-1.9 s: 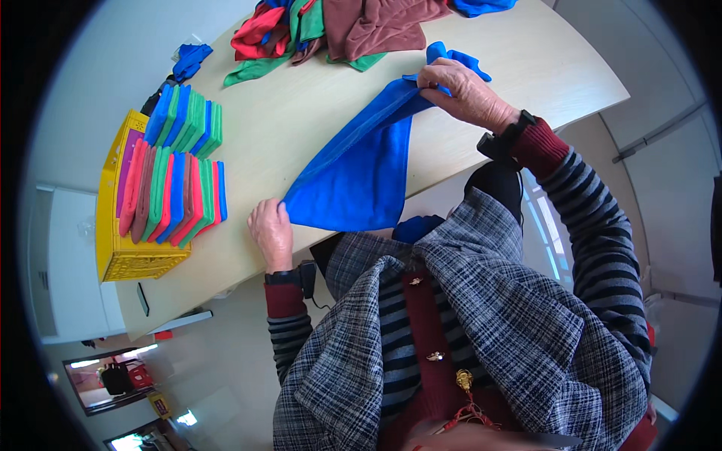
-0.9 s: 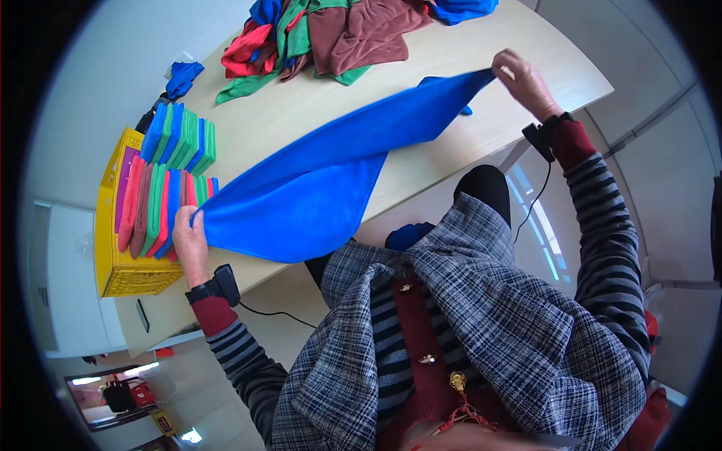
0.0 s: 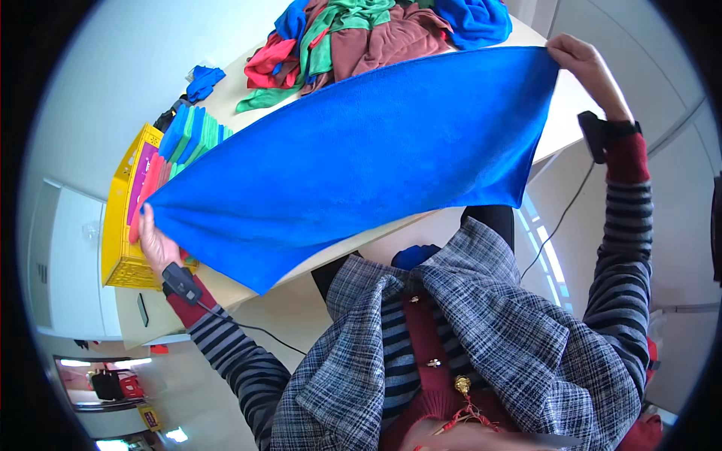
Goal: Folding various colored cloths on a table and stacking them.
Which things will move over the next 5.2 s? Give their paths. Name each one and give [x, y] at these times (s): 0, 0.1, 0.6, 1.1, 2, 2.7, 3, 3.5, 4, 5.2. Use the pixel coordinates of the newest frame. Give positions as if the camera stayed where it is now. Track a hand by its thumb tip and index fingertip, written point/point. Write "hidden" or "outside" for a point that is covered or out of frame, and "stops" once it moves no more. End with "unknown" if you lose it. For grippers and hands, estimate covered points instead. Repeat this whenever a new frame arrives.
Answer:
blue microfiber cloth: [367, 152] [357, 160] [352, 171] [364, 193] [371, 186] [378, 180] [361, 174] [338, 99] [328, 145] [344, 171]
left hand: [144, 207]/[146, 195] [160, 187]/[159, 177] [217, 151]/[217, 146] [350, 162]/[347, 161] [369, 172]/[364, 171] [342, 119]/[339, 117] [285, 87]/[279, 92] [193, 87]/[200, 80] [175, 108]/[187, 95] [323, 256]/[317, 243]
right hand: [552, 51]/[545, 51] [531, 51]/[527, 55] [461, 69]/[459, 79] [367, 156]/[364, 159] [378, 168]/[376, 169] [398, 202]/[400, 201] [443, 162]/[438, 155] [457, 43]/[453, 37] [431, 33]/[428, 32] [370, 196]/[367, 192]

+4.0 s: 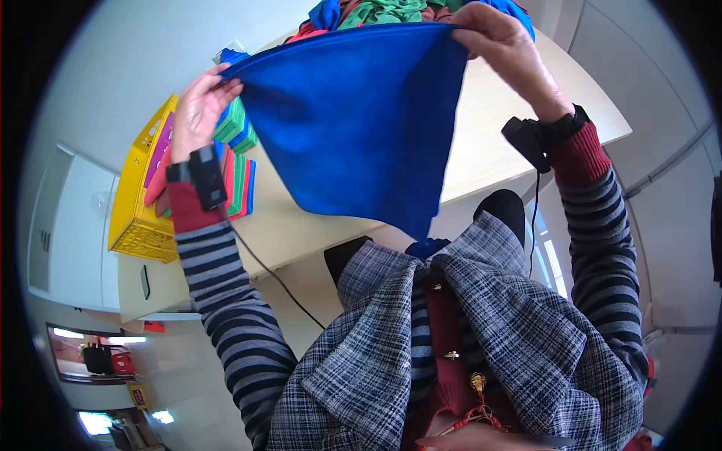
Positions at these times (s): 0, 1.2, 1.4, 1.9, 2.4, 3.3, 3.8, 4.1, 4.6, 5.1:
blue microfiber cloth: [359, 122] [365, 158] [365, 159] [365, 162] [362, 165] stops
left hand: [215, 76]/[227, 66] [336, 236]/[332, 223] [333, 237]/[330, 227] [327, 238]/[326, 230] [318, 228]/[321, 220] [314, 238]/[316, 235] [337, 201]/[329, 182] [335, 211]/[318, 188] [336, 168]/[321, 148] [321, 163]/[306, 147]
right hand: [458, 33]/[455, 31] [388, 182]/[385, 178] [451, 163]/[447, 156] [450, 167]/[445, 161] [450, 158]/[450, 157] [454, 179]/[455, 176] [370, 180]/[369, 159] [396, 178]/[400, 150] [360, 160]/[363, 133] [398, 125]/[407, 104]

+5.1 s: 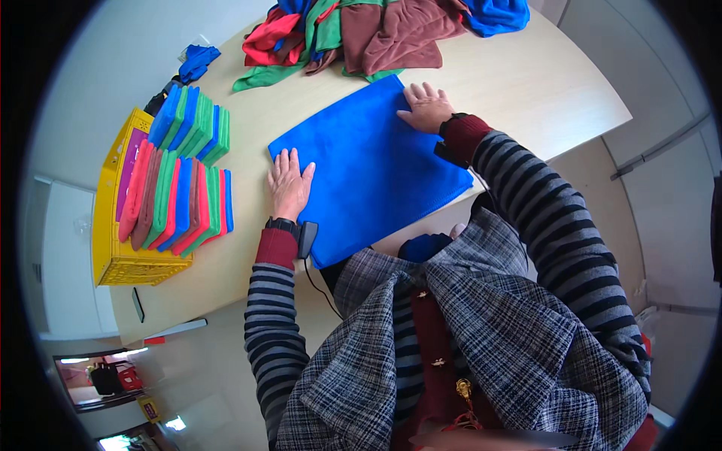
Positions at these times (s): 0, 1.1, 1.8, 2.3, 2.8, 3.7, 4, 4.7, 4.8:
blue microfiber cloth: [363, 167] [363, 161] [363, 165] [361, 172] [365, 166] [364, 173] [362, 174] [356, 189] [355, 180]
left hand: [311, 163]/[292, 145] [424, 160]/[432, 159] [348, 189]/[326, 170] unknown
right hand: [397, 113]/[405, 89] [378, 94]/[375, 93] [387, 161]/[386, 134] [420, 156]/[421, 127] [399, 193]/[393, 164] [452, 205]/[444, 166] [442, 209]/[429, 172] [457, 183]/[449, 175] [419, 130]/[419, 120]

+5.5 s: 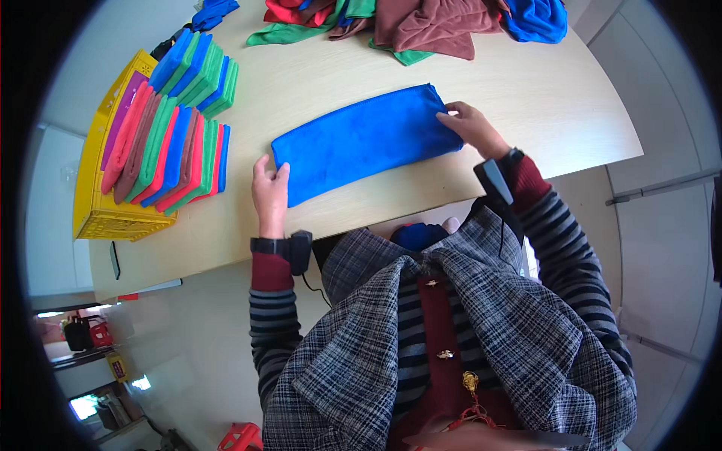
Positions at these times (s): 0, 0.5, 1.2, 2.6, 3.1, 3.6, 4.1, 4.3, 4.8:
blue microfiber cloth: [364, 141] [370, 151] stops
left hand: [285, 165]/[269, 157] [291, 181]/[274, 168] [323, 169]/[302, 145] [404, 196]/[401, 167] [379, 196]/[377, 180] [352, 166]/[347, 150] [319, 172]/[301, 147] [307, 175]/[287, 156] [298, 174]/[289, 173]
right hand: [436, 114]/[443, 108] [454, 132]/[459, 123] [424, 137]/[424, 115] [379, 144]/[378, 118] unknown

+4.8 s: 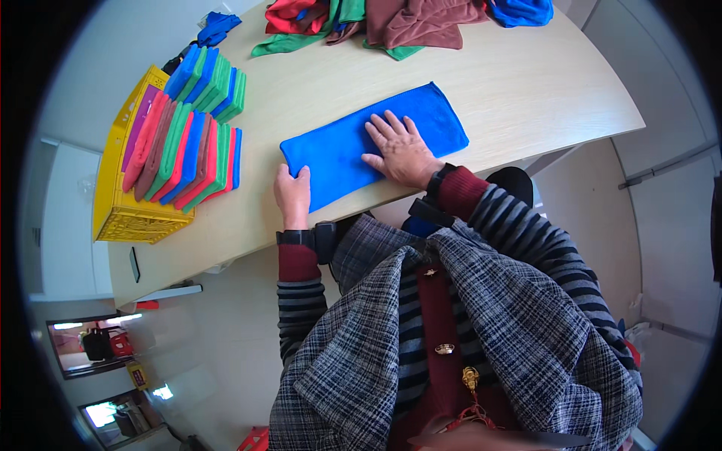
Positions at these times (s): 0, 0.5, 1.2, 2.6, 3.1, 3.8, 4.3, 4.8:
blue microfiber cloth: [367, 144] [349, 150] [393, 127] [393, 133] [388, 137] [392, 134] stops
left hand: [305, 168]/[297, 168] [287, 136]/[267, 114] [413, 105]/[402, 76] [385, 160]/[378, 129] [361, 140]/[352, 118] [377, 172]/[364, 148] [377, 167]/[367, 148] [367, 172]/[365, 152]
right hand: [366, 155]/[370, 122] [345, 171]/[349, 137] [378, 202]/[367, 175] [384, 136]/[385, 110] [396, 127]/[400, 100] [399, 151]/[395, 121] [416, 159]/[403, 134] [431, 155]/[415, 133]

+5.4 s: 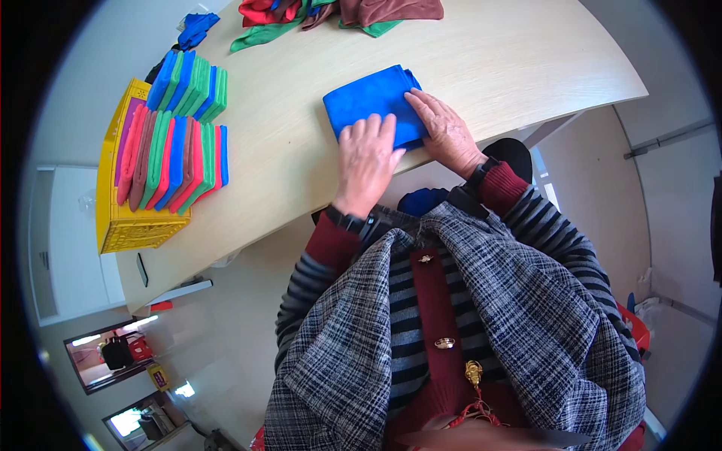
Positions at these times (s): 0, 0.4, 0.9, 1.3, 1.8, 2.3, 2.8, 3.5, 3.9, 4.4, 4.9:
blue microfiber cloth: [372, 107] [340, 127] [342, 137] [348, 137] [349, 135] [349, 139] [348, 141] [294, 51] [326, 97] [341, 116] [345, 115]
left hand: [389, 144]/[387, 121] [269, 177]/[263, 174] [280, 147]/[275, 133] [284, 145]/[286, 127] [284, 144]/[284, 134] [283, 151]/[277, 145] [283, 158]/[278, 147] [188, 71]/[186, 63] [257, 175]/[261, 163] [290, 207]/[289, 201] [315, 172]/[310, 157]
right hand: [421, 129]/[409, 97] [421, 125]/[416, 97] [396, 92]/[389, 76] [398, 91]/[390, 82] [412, 111]/[405, 106] [412, 93]/[402, 90] [413, 96]/[405, 93] outside [433, 105]/[423, 103] [458, 138]/[453, 133] [372, 145]/[368, 116]

